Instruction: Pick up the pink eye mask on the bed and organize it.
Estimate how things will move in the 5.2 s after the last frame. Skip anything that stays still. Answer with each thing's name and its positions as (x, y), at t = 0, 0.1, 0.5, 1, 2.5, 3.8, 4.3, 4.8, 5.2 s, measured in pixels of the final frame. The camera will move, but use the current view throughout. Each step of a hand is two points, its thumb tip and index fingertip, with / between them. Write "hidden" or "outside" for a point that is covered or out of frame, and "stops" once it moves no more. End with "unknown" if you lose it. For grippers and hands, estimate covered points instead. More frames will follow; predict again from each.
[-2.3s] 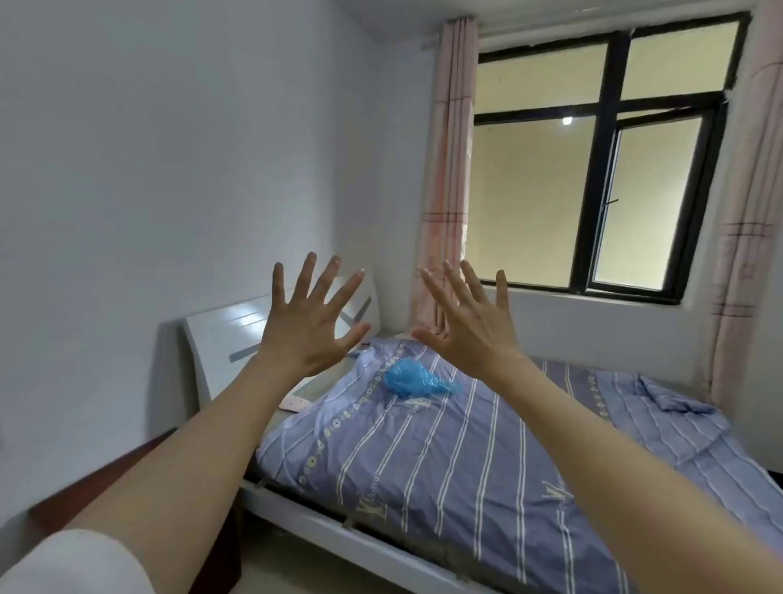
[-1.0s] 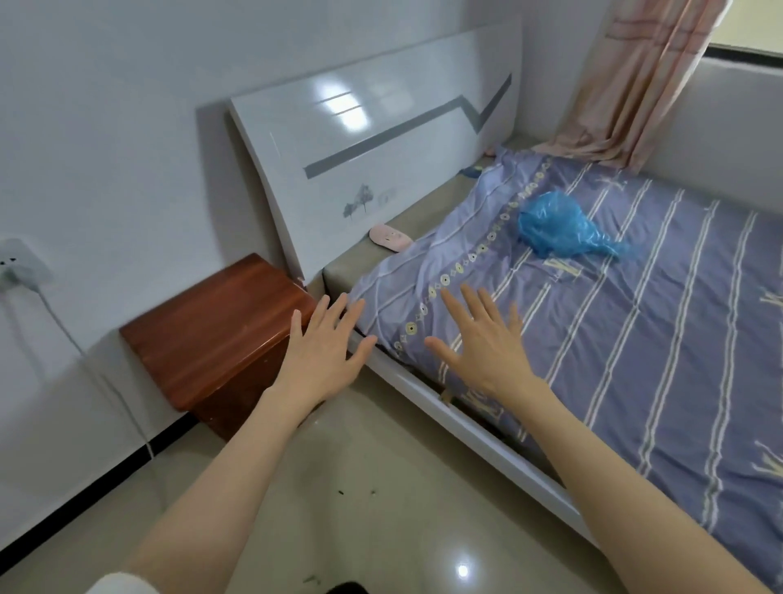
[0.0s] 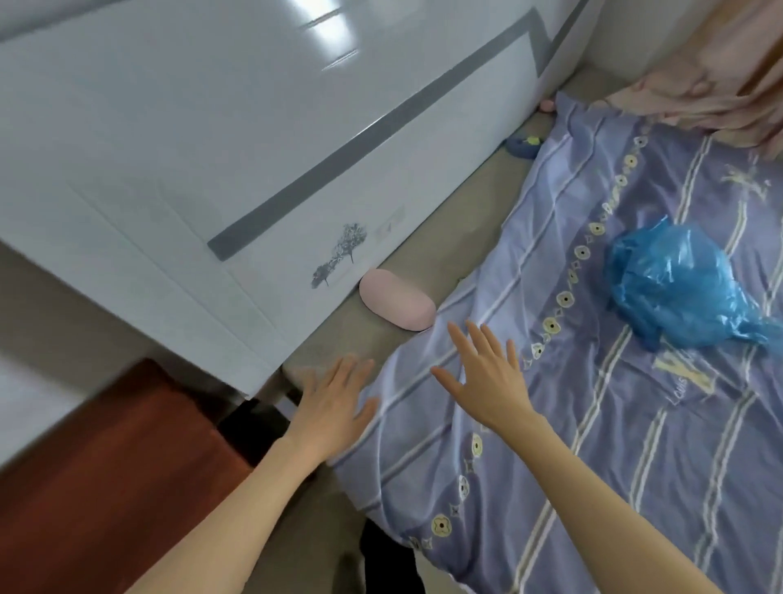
pink eye mask: (396, 300) (396, 300) (396, 300) (397, 298) outside outside outside outside outside
left hand: (376, 393)/(370, 355) (383, 370)/(375, 340) (389, 328)/(381, 302) (391, 302)/(389, 296) outside outside unknown
right hand: (434, 363)/(451, 319) (430, 334)/(443, 302) (409, 292)/(416, 279) (393, 288)/(388, 287) outside outside outside outside outside

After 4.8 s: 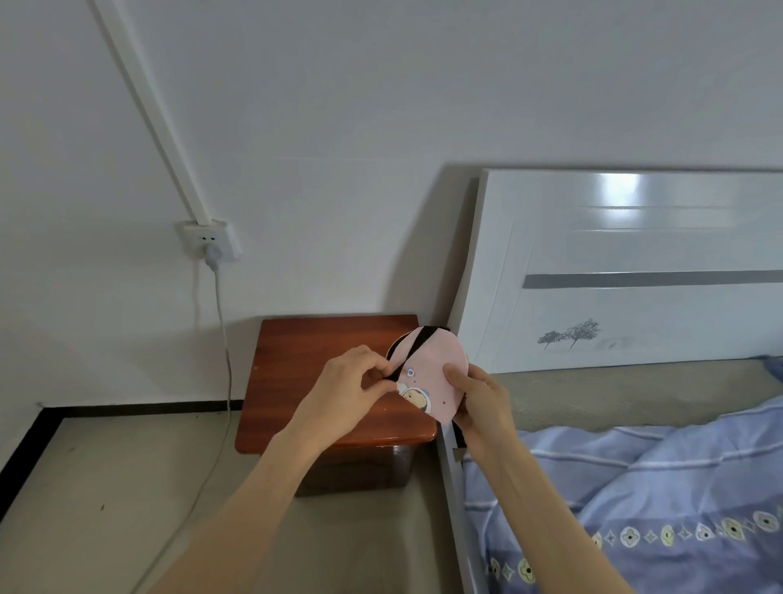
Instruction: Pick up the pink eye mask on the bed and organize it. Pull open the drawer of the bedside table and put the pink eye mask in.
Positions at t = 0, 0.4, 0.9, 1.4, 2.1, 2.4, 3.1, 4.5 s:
pink eye mask: (428, 372) (412, 365) (371, 404) (368, 440) (395, 462) (394, 463) (400, 525) (289, 472)
wooden bedside table drawer: (352, 458) (352, 458) (352, 458) (341, 450) (335, 446) (334, 445) (337, 495) (325, 497)
left hand: (395, 383)/(396, 373) (395, 388)/(388, 385) (374, 384)/(362, 349) (361, 409)/(359, 405) (268, 444)/(262, 438) (274, 447)/(271, 436) (264, 511)/(256, 506) (266, 513)/(250, 507)
right hand: (446, 369)/(442, 363) (429, 365)/(428, 364) (384, 391)/(380, 389) (368, 444)/(375, 434) (399, 461)/(400, 461) (399, 463)/(399, 461) (404, 520)/(405, 522) (305, 477)/(307, 467)

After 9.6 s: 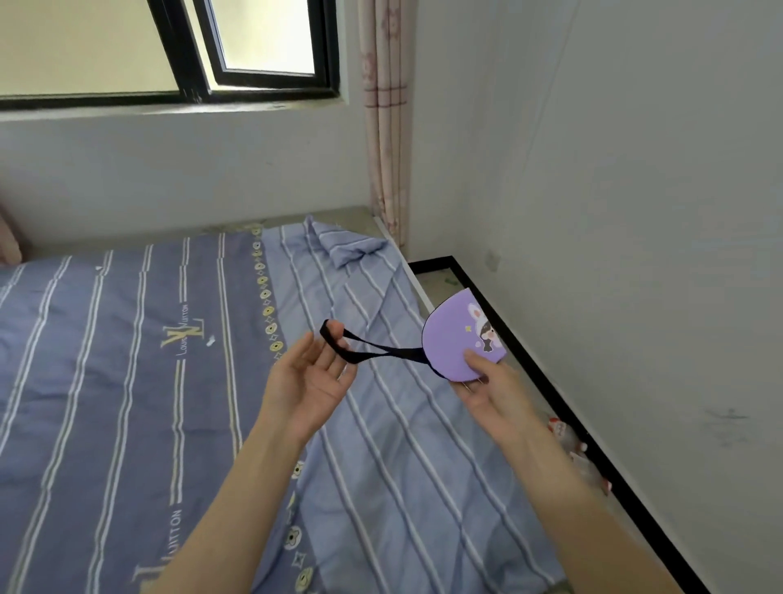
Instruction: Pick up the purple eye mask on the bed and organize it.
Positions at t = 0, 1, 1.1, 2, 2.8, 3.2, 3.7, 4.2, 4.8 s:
purple eye mask: (462, 336) (371, 394) (368, 396) outside hidden hidden hidden hidden hidden
left hand: (326, 332)/(339, 325) (356, 358)/(357, 354) (348, 373)/(351, 370) unknown
right hand: (461, 353)/(465, 333) (389, 382)/(388, 380) (384, 378)/(384, 377) outside unknown

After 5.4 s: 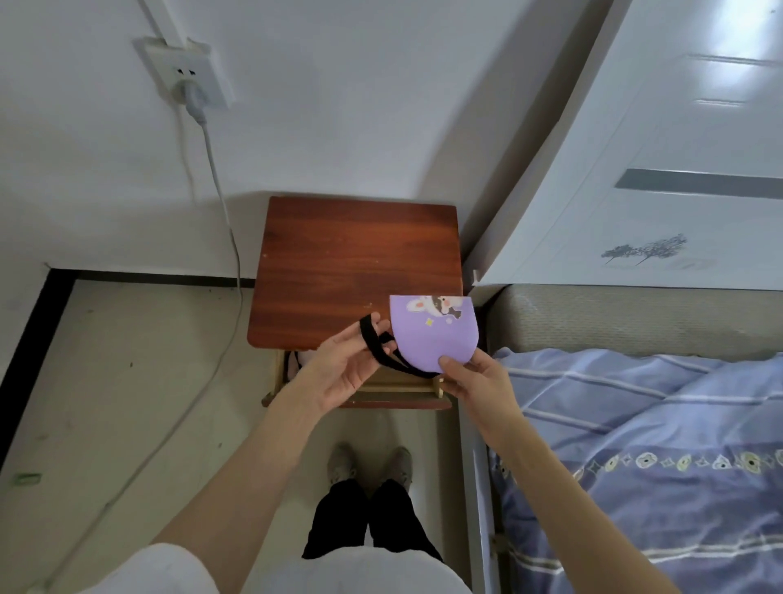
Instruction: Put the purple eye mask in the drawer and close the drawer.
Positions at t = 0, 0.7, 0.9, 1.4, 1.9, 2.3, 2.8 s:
purple eye mask: (434, 332) (395, 387) (389, 376) (389, 364) (391, 361) (391, 361) hidden
wooden bedside table drawer: (361, 400) (361, 400) (361, 400) (361, 400) (357, 400) (357, 368) (359, 354)
left hand: (379, 330)/(386, 318) (379, 371)/(375, 368) (376, 374)/(372, 362) (360, 379)/(361, 361) (307, 410)/(309, 399) (296, 372)/(297, 361) (304, 334)/(304, 338)
right hand: (439, 358)/(438, 343) (414, 384)/(411, 388) (408, 381)/(406, 383) (405, 374)/(404, 376) (427, 394)/(416, 403) (453, 368)/(420, 372) (447, 343)/(423, 349)

